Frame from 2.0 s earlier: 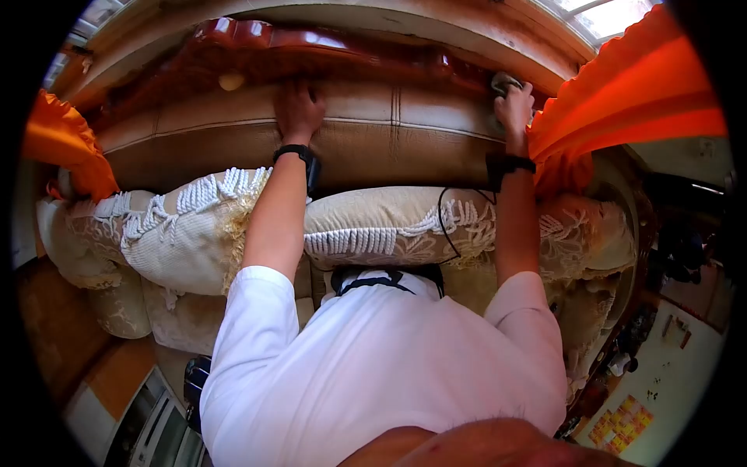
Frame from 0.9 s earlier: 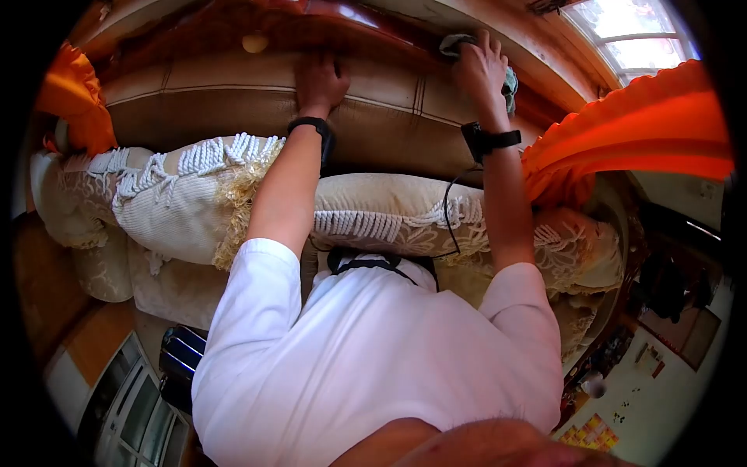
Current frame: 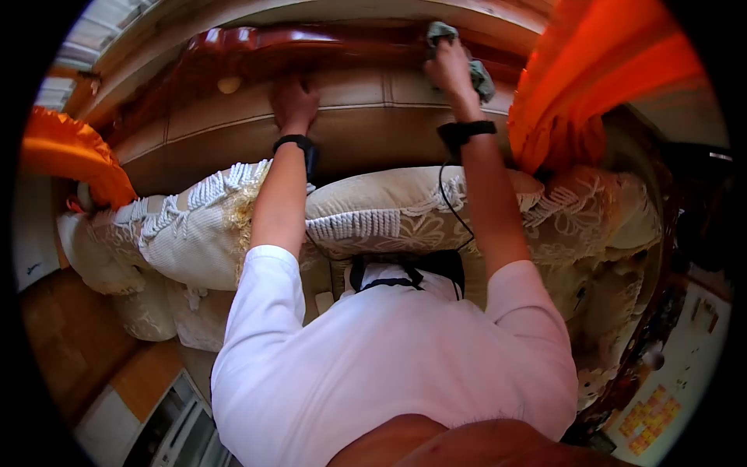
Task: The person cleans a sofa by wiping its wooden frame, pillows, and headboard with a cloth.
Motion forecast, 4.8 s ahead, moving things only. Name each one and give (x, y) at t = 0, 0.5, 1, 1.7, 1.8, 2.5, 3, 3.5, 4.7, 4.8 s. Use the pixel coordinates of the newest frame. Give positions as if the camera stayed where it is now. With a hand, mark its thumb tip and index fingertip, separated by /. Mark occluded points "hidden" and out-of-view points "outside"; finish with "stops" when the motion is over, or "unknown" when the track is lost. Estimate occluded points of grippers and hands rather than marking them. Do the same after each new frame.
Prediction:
green cleaning cloth: (460, 61) (462, 88) (561, 134) (505, 96) (462, 72) (500, 70) (480, 67) (526, 81) (538, 81) (542, 83)
orange curtain: (595, 72) (595, 72) (595, 72) (612, 111) (614, 83) (642, 78) (628, 92) (618, 87) (638, 106) (637, 107)
left hand: (309, 80)/(300, 72) (393, 102)/(366, 79) (518, 133)/(516, 105) (513, 98)/(493, 76) (476, 76)/(449, 55) (534, 82)/(524, 56) (497, 82)/(492, 54) (535, 92)/(543, 70) (545, 95)/(556, 75) (547, 94)/(560, 75)
right hand: (432, 59)/(439, 46) (456, 102)/(465, 85) (565, 131)/(571, 122) (616, 109)/(605, 99) (624, 92)/(617, 84) (632, 117)/(625, 105) (632, 119)/(625, 102) (620, 113)/(611, 97) (626, 133)/(622, 120) (625, 133)/(621, 121)

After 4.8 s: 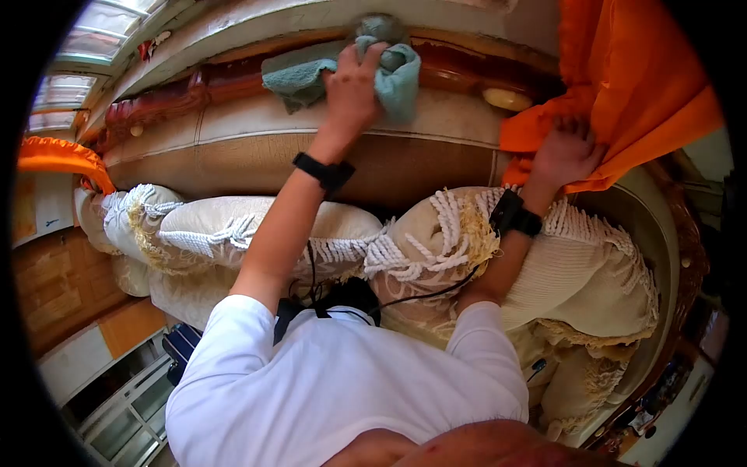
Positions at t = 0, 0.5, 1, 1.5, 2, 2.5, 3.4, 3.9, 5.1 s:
green cleaning cloth: (348, 72) (511, 97) (457, 101) (421, 196) (570, 130) (553, 125) (601, 130) (571, 125) (190, 210)
orange curtain: (624, 93) (641, 88) (635, 75) (319, 64) (360, 86) (366, 84) (361, 82) (362, 91) (229, 63)
left hand: (382, 86)/(387, 47) (547, 125)/(568, 111) (478, 157)/(501, 140) (416, 218)/(369, 122) (436, 175)/(451, 124) (439, 174)/(454, 119) (437, 179)/(455, 119) (449, 155)/(448, 127) (209, 245)/(191, 206)
right hand: (601, 151)/(592, 125) (607, 148)/(597, 117) (515, 119)/(506, 97) (419, 184)/(456, 103) (579, 118)/(599, 93) (547, 107)/(553, 84) (605, 120)/(614, 107) (582, 111)/(592, 95) (171, 244)/(169, 206)

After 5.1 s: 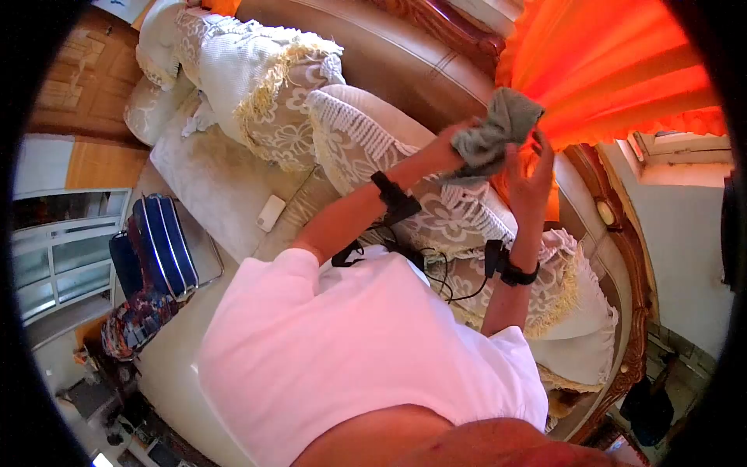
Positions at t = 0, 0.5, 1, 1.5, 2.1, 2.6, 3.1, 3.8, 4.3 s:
green cleaning cloth: (495, 133) (418, 47) (387, 33) (414, 42) outside outside outside outside outside
left hand: (485, 166)/(494, 130) (404, 33)/(394, 22) (407, 49)/(398, 32) (418, 66)/(420, 45) outside outside outside outside (412, 5)/outside
right hand: (514, 150)/(536, 134) (476, 118)/(493, 105) (460, 82)/(473, 77) (461, 85)/(474, 80) stops

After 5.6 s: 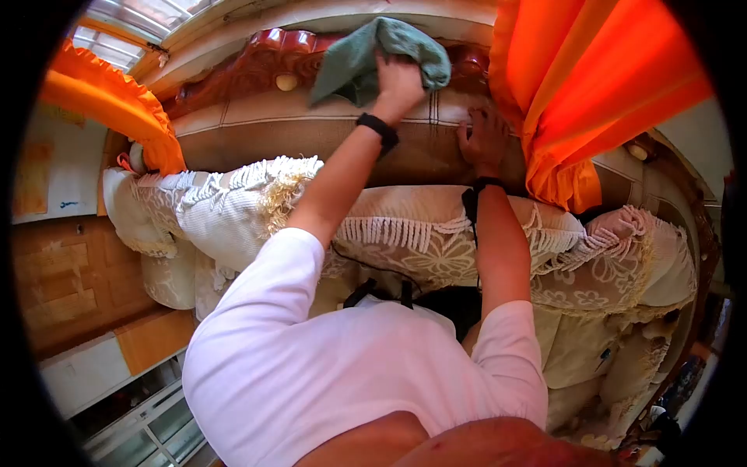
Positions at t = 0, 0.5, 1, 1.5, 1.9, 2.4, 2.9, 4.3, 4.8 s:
green cleaning cloth: (379, 58) (349, 58) (437, 82) (416, 168) (415, 267) (394, 344) (388, 417) outside outside
left hand: (422, 77)/(411, 49) (372, 80)/(368, 56) (448, 122)/(451, 105) (413, 214)/(415, 194) (448, 325)/(442, 300) (398, 393)/(391, 382) (383, 438)/(382, 430) outside outside
right hand: (463, 123)/(473, 111) (464, 124)/(474, 112) (464, 124)/(478, 105) (452, 133)/(467, 107) (428, 252)/(423, 218) (424, 258)/(424, 229) (441, 253)/(437, 230) (431, 430)/(423, 424) (384, 446)/(385, 441)

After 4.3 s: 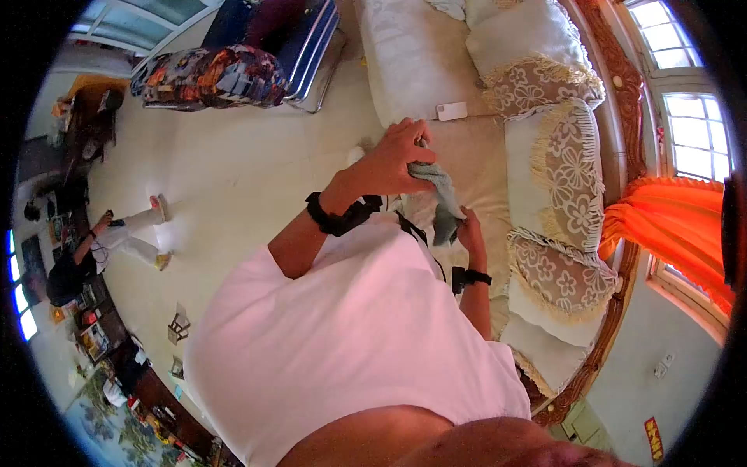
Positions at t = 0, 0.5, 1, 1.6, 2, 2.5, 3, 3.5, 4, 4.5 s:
green cleaning cloth: (439, 196) (362, 125) (383, 13) outside outside outside outside (576, 56) (589, 48) (599, 19)
left hand: (429, 190)/(427, 163) (310, 87)/(318, 79) (326, 52)/(325, 58) outside outside outside outside (555, 44)/(565, 41) (583, 55)/(594, 49) (594, 20)/(596, 18)
right hand: (456, 218)/(455, 208) (414, 180)/(421, 178) (385, 2)/(372, 9) outside outside outside (539, 1)/outside (572, 64)/(578, 68) (577, 60)/(580, 65) (611, 52)/(618, 57)

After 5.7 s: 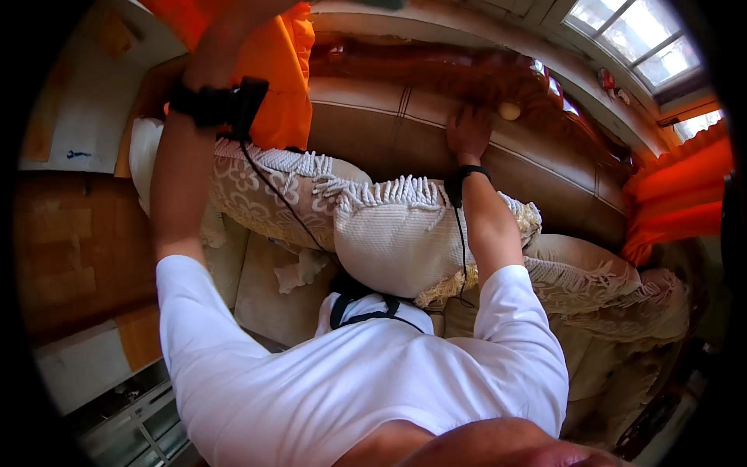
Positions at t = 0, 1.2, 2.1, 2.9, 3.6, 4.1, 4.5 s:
green cleaning cloth: (371, 4) (396, 64) (452, 64) (480, 69) (362, 55) (345, 61) (356, 61)
left hand: outside (395, 73)/(387, 54) (432, 72)/(458, 58) (469, 82)/(474, 61) (347, 59)/(353, 49) (333, 73)/(333, 44) (345, 68)/(349, 51)

